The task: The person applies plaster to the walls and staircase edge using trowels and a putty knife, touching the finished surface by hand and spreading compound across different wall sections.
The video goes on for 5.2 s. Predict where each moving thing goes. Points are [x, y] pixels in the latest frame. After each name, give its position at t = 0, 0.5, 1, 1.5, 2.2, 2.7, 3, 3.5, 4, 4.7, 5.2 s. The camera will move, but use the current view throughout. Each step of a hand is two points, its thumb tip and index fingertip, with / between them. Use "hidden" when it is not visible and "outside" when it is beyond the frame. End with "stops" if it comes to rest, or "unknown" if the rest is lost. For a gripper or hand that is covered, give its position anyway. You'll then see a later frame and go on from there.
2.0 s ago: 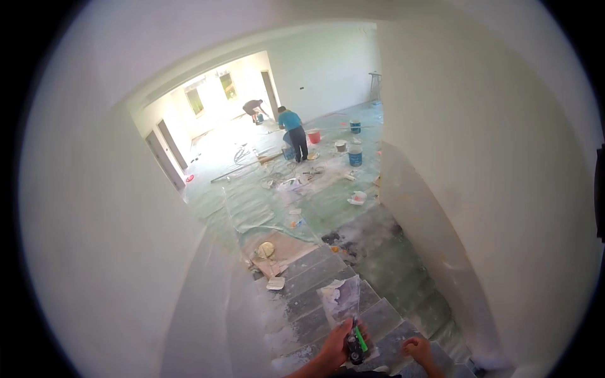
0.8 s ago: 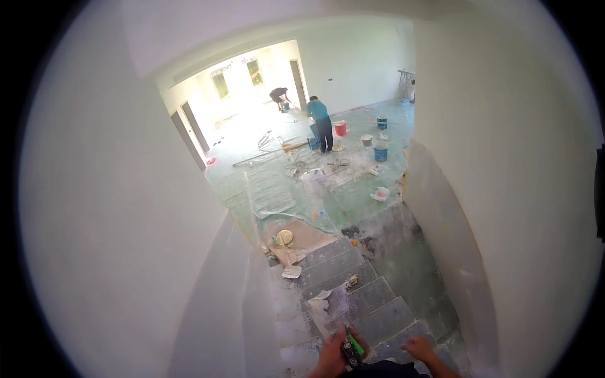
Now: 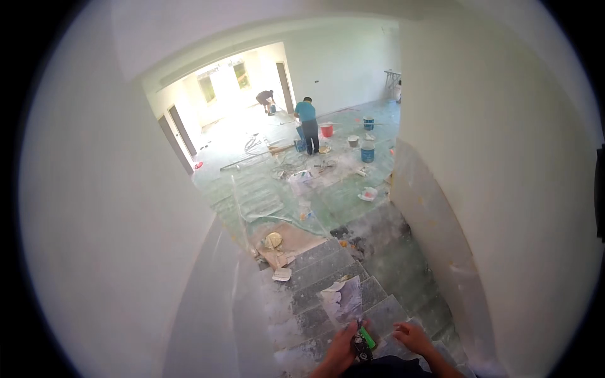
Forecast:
green-handled plastering trowel: [366, 335] [362, 334] [388, 304] [444, 367] [442, 346] [438, 345] [438, 353] [438, 355] [440, 351] stops
left hand: [351, 324]/[362, 321] [356, 326]/[364, 327] [349, 327]/[358, 328] [346, 326]/[352, 329] [346, 329]/[345, 336] stops
right hand: [395, 335]/[395, 328] [366, 333]/[366, 323] [393, 315]/[398, 305] [439, 361]/[446, 360] [442, 343]/[443, 343] [436, 340]/[440, 343] [436, 348]/[439, 348] [438, 350]/[440, 350] [437, 347]/[442, 347] [434, 343]/[439, 343] [439, 344]/[442, 344]

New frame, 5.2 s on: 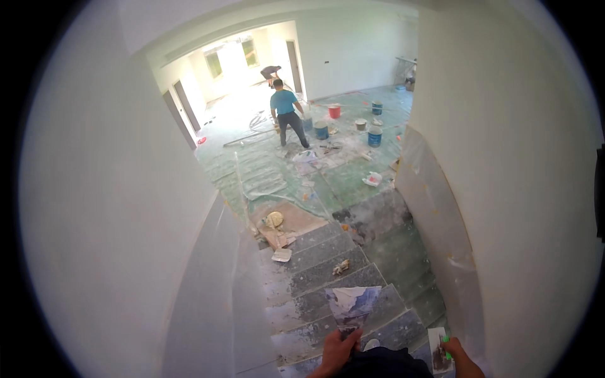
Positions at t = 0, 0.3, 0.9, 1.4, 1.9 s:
green-handled plastering trowel: [440, 349] [436, 352] [431, 357] [427, 356] [426, 346]
right hand: [440, 346]/[443, 346] [435, 349]/[438, 349] [429, 353]/[432, 354] [426, 352]/[430, 352] [423, 342]/[426, 342]

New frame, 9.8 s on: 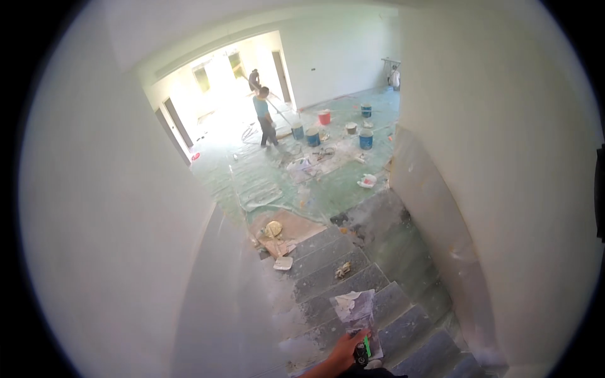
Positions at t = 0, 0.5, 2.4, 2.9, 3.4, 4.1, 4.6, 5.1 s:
black-handled putty knife: [355, 318] hidden hidden [314, 301] [320, 303] [329, 304] [336, 304] [334, 305]
green-handled plastering trowel: [369, 342] hidden hidden [431, 372] [422, 365] outside outside outside

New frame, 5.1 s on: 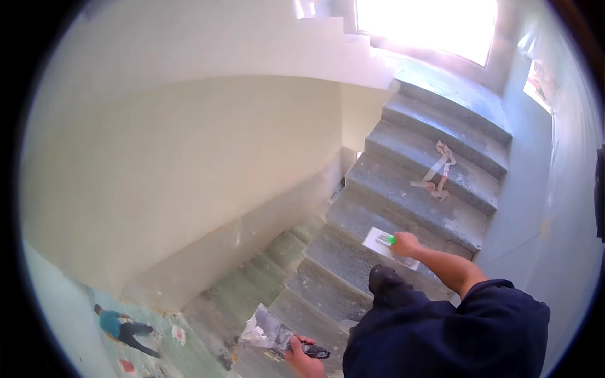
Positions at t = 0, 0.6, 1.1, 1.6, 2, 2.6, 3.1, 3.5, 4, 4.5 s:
black-handled putty knife: [276, 335] [362, 299] [321, 246] [286, 191] [273, 203] [290, 143] [304, 130] [291, 139] [295, 109] [280, 115]
green-handled plastering trowel: [389, 247] [436, 235] [363, 237] [322, 186] [310, 199] [325, 148] [332, 135] [332, 135] [328, 127] [377, 76]
left hand: [295, 339]/[302, 340] [356, 322]/[354, 316] [351, 261]/[353, 259] [300, 195]/[315, 189] [287, 204]/[301, 203] [307, 143]/[317, 153] [314, 129]/[320, 137] [316, 133]/[314, 144] [321, 105]/[319, 113] [317, 117]/[326, 127]
right hand: [393, 247]/[396, 243] [427, 243]/[430, 240] [368, 236]/[351, 227] [319, 70]/[319, 56] [305, 53]/[305, 42] [304, 55]/[306, 46] [310, 59]/[309, 51] [324, 97]/[311, 91] [325, 123]/[311, 121] [365, 63]/[359, 77]

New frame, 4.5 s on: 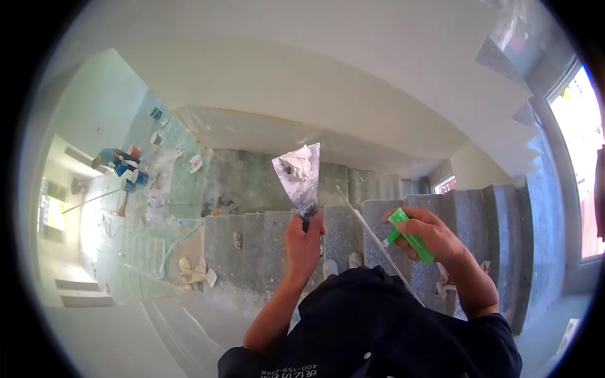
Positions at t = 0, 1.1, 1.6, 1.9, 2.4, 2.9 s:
black-handled putty knife: [302, 184] [315, 184] [292, 186] [322, 187] [359, 173] [364, 173]
green-handled plastering trowel: [389, 244] [366, 242] [418, 208] [475, 157] [487, 132] [483, 130]
left hand: [318, 214]/[320, 223] [320, 215]/[320, 219] [299, 207]/[301, 216] [327, 206]/[326, 216] [365, 194]/[363, 207] [368, 192]/[367, 201]
right hand: [401, 223]/[387, 222] [375, 217]/[360, 222] [430, 207]/[422, 206] [479, 165]/[477, 165] [492, 137]/[490, 136] [488, 135]/[487, 137]

